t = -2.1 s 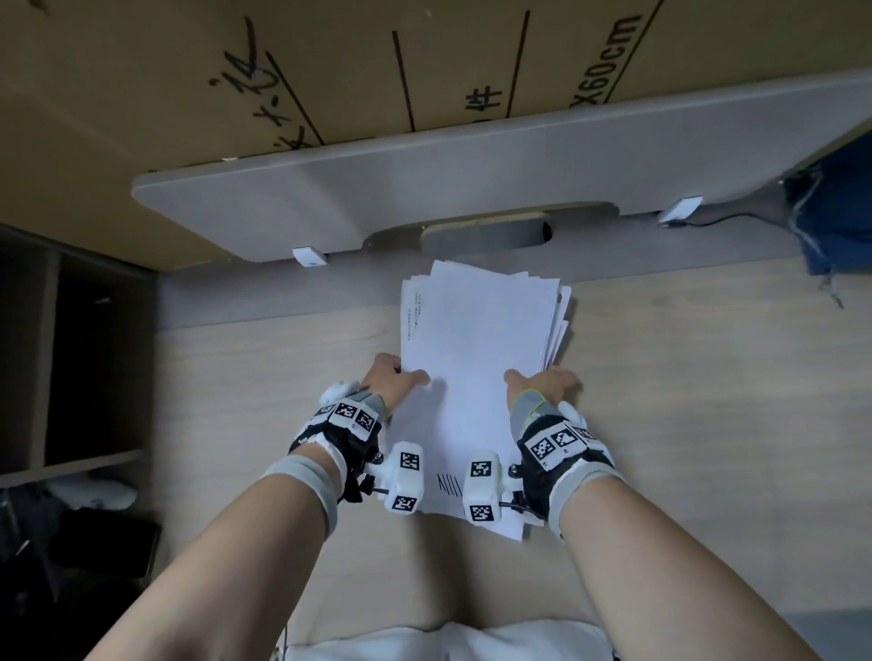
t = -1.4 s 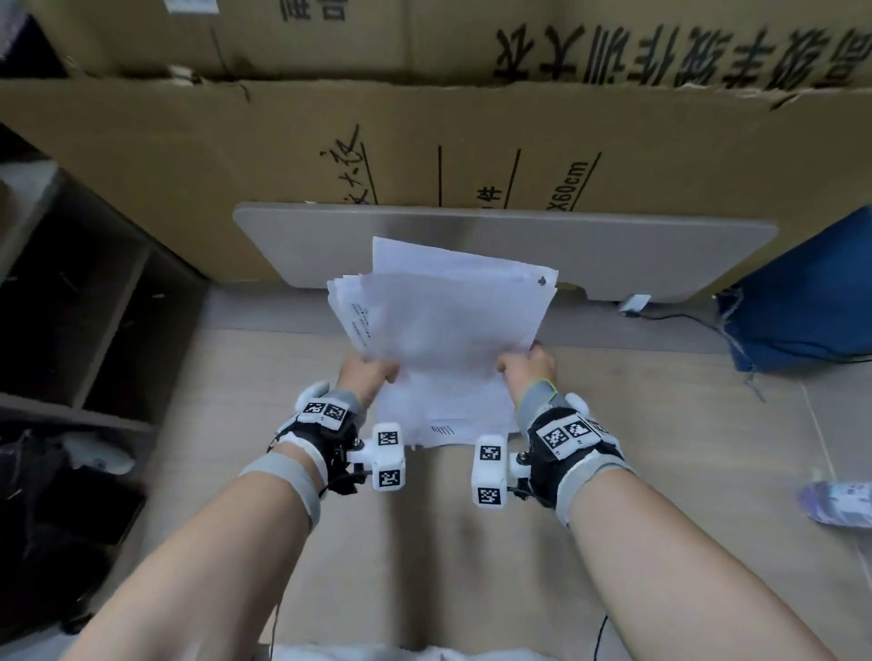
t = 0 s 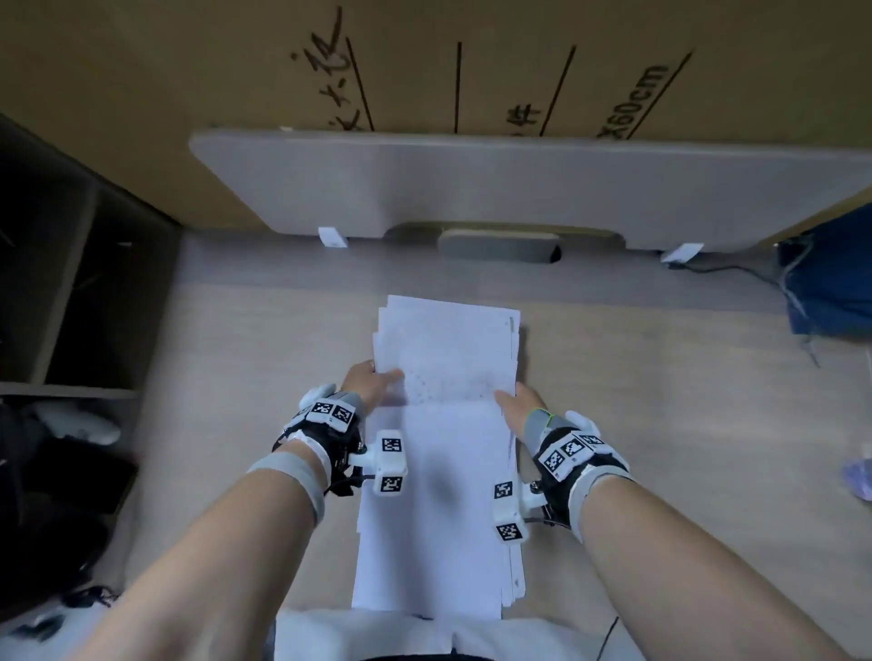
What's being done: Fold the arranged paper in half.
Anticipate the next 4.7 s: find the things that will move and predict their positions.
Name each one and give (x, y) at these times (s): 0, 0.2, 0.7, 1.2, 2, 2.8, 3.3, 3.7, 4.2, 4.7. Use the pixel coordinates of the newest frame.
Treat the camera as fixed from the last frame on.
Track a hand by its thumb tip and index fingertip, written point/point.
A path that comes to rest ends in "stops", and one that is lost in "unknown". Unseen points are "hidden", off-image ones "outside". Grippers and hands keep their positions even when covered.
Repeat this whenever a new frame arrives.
stack of white paper sheets: (443, 450) (429, 466) (426, 378) (437, 315) (430, 303) (420, 313) (420, 270) (417, 315) stops
left hand: (400, 380)/(394, 380) (385, 407)/(375, 419) (387, 350)/(372, 338) (381, 320)/(371, 298) (383, 336)/(367, 312) (374, 330)/(354, 303) (345, 279)/(345, 268) (363, 329)/(354, 307) (369, 315)/(345, 283) (388, 284)/(349, 272)
right hand: (494, 394)/(497, 396) (467, 396)/(490, 416) (475, 370)/(485, 356) (489, 335)/(498, 327) (469, 337)/(488, 314) (478, 330)/(482, 311) (470, 287)/(481, 281) (462, 334)/(472, 320) (458, 315)/(467, 295) (464, 318)/(479, 306)

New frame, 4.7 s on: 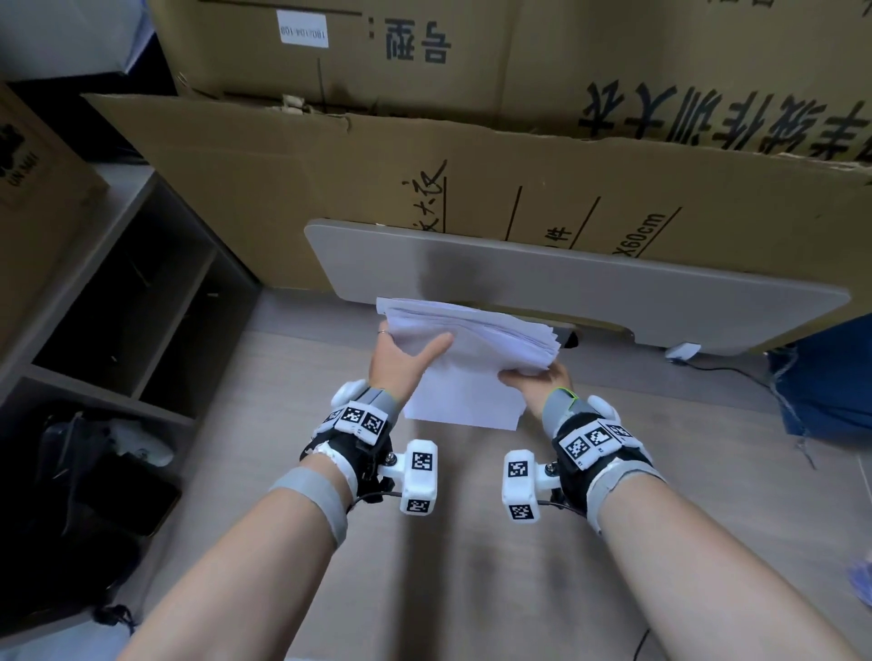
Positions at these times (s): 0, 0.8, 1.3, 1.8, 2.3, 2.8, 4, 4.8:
stack of white paper sheets: (467, 363) (479, 349) (474, 332) (475, 342) (468, 343) (478, 335) (466, 371) (481, 408)
left hand: (449, 337)/(413, 325) (443, 360)/(429, 340) (427, 351)/(421, 341) (416, 340)/(413, 341) (404, 346)/(406, 341) (428, 354)/(426, 346) (424, 381)/(419, 377) (449, 391)/(437, 392)
right hand: (502, 373)/(515, 365) (501, 376)/(509, 364) (514, 351)/(519, 349) (507, 360)/(515, 350) (517, 353)/(514, 349) (508, 360)/(520, 357) (507, 377)/(513, 383) (514, 373)/(508, 367)

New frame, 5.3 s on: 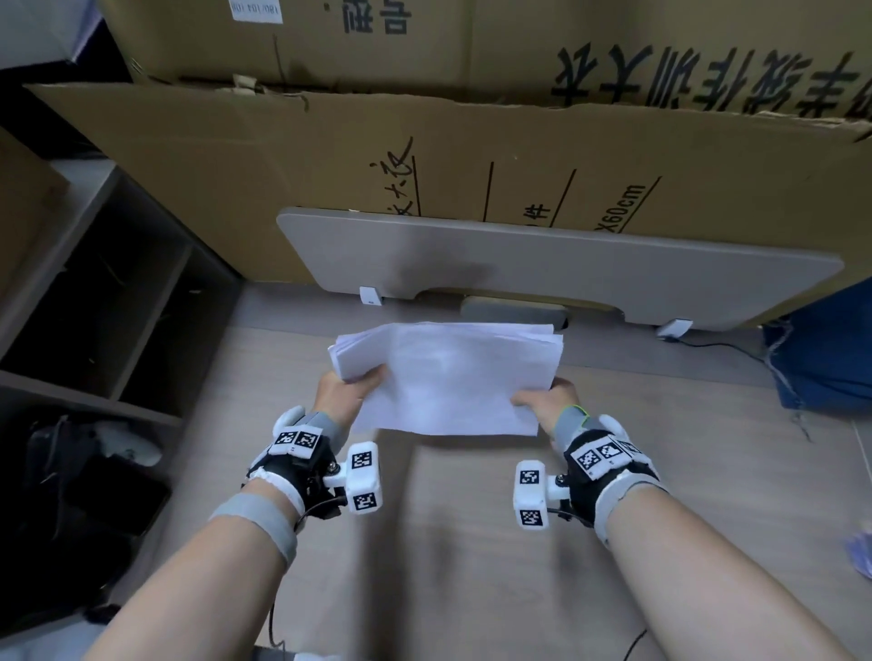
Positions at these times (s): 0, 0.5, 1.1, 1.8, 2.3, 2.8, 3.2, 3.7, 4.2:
stack of white paper sheets: (450, 379) (458, 386) (457, 393) (461, 397) (464, 400) (464, 397) (464, 398) (476, 397) (467, 370)
left hand: (388, 370)/(380, 364) (376, 407)/(388, 377) (372, 397)/(393, 382) unknown
right hand: (513, 402)/(516, 393) (528, 391)/(529, 383) (530, 393)/(537, 392) unknown

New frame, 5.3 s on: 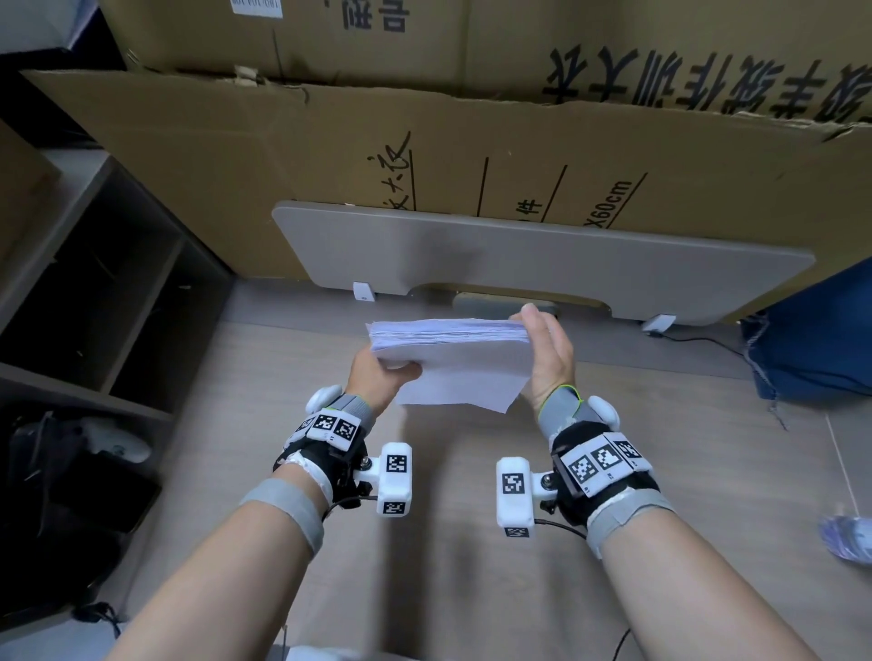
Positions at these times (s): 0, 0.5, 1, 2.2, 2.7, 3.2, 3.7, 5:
left hand: (422, 370)/(415, 346) (419, 367)/(409, 344) (418, 369)/(413, 353) (417, 370)/(410, 354) (419, 370)/(409, 347) (421, 369)/(414, 345) (404, 358)/(409, 342) (412, 368)/(413, 355)
right hand: (518, 307)/(509, 322) (508, 329)/(514, 315) (524, 332)/(502, 324) (539, 336)/(505, 321) (540, 345)/(522, 317) (524, 315)/(523, 309) (517, 336)/(528, 313) (488, 379)/(492, 369)

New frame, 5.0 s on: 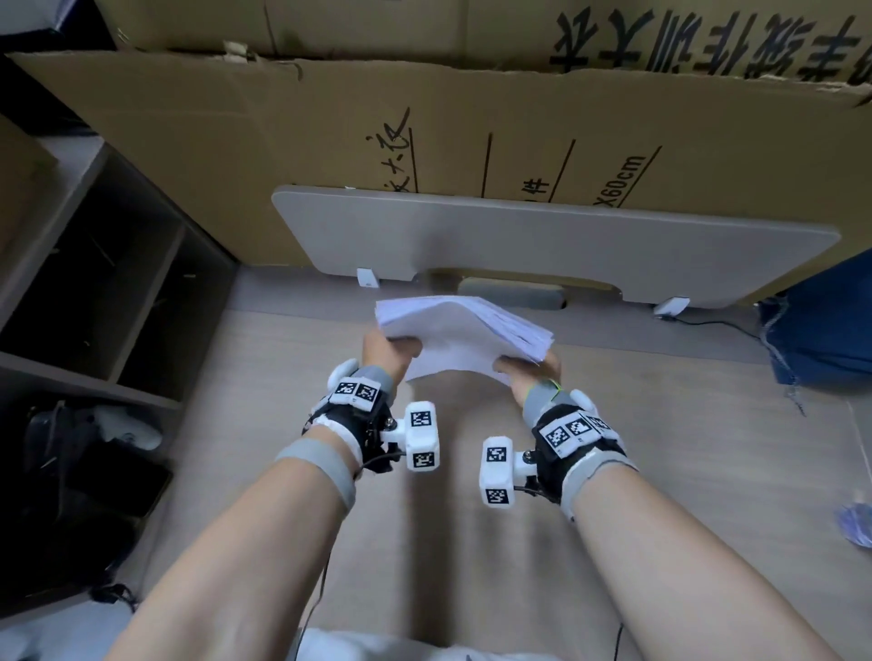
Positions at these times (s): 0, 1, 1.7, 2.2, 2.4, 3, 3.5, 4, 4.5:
stack of white paper sheets: (461, 338) (452, 369) (440, 377) (457, 325) (462, 347) (461, 381) (427, 379) (490, 388) (640, 411)
left hand: (415, 354)/(416, 341) (391, 345)/(371, 316) (396, 351)/(393, 337) (399, 325)/(388, 310) (392, 356)/(391, 340) (388, 376)/(391, 365) (385, 328)/(383, 337) (461, 375)/(455, 368) (637, 388)/(592, 390)
right hand: (493, 365)/(497, 354) (485, 361)/(500, 376) (518, 384)/(533, 385) (529, 339)/(538, 340) (535, 358)/(538, 347) (527, 385)/(538, 374) (450, 371)/(468, 377) (530, 370)/(563, 378) (694, 391)/(704, 405)

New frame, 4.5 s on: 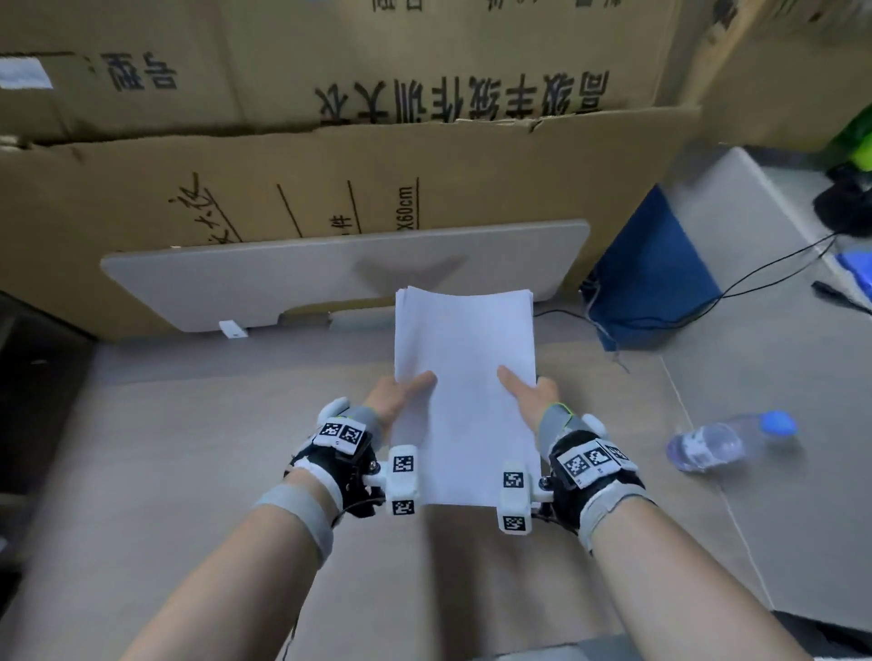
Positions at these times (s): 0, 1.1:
stack of white paper sheets: (463, 395) (553, 391)
left hand: (442, 374)/(423, 386) (529, 368)/(503, 386)
right hand: (502, 368)/(524, 380) (583, 372)/(595, 367)

